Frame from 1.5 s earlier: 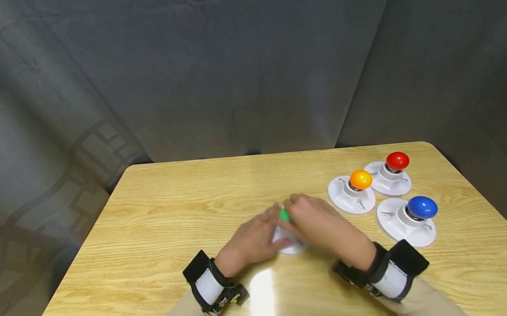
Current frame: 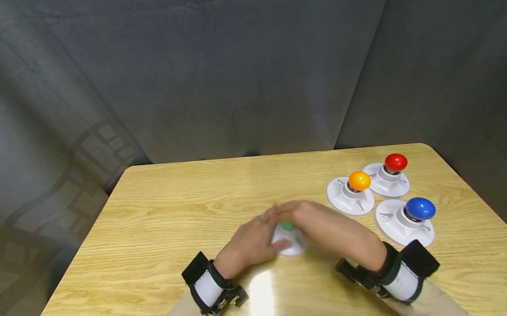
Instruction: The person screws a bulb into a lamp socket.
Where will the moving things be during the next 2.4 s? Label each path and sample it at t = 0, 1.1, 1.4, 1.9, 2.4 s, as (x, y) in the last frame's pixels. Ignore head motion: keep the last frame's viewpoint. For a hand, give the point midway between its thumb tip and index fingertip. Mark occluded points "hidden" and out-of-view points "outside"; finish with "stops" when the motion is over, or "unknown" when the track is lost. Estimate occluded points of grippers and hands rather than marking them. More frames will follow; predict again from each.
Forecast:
green light bulb: (286, 225) (284, 223) (285, 224) (285, 223) (290, 215)
right hand: (289, 229) (285, 227) (286, 229) (290, 226) (299, 224)

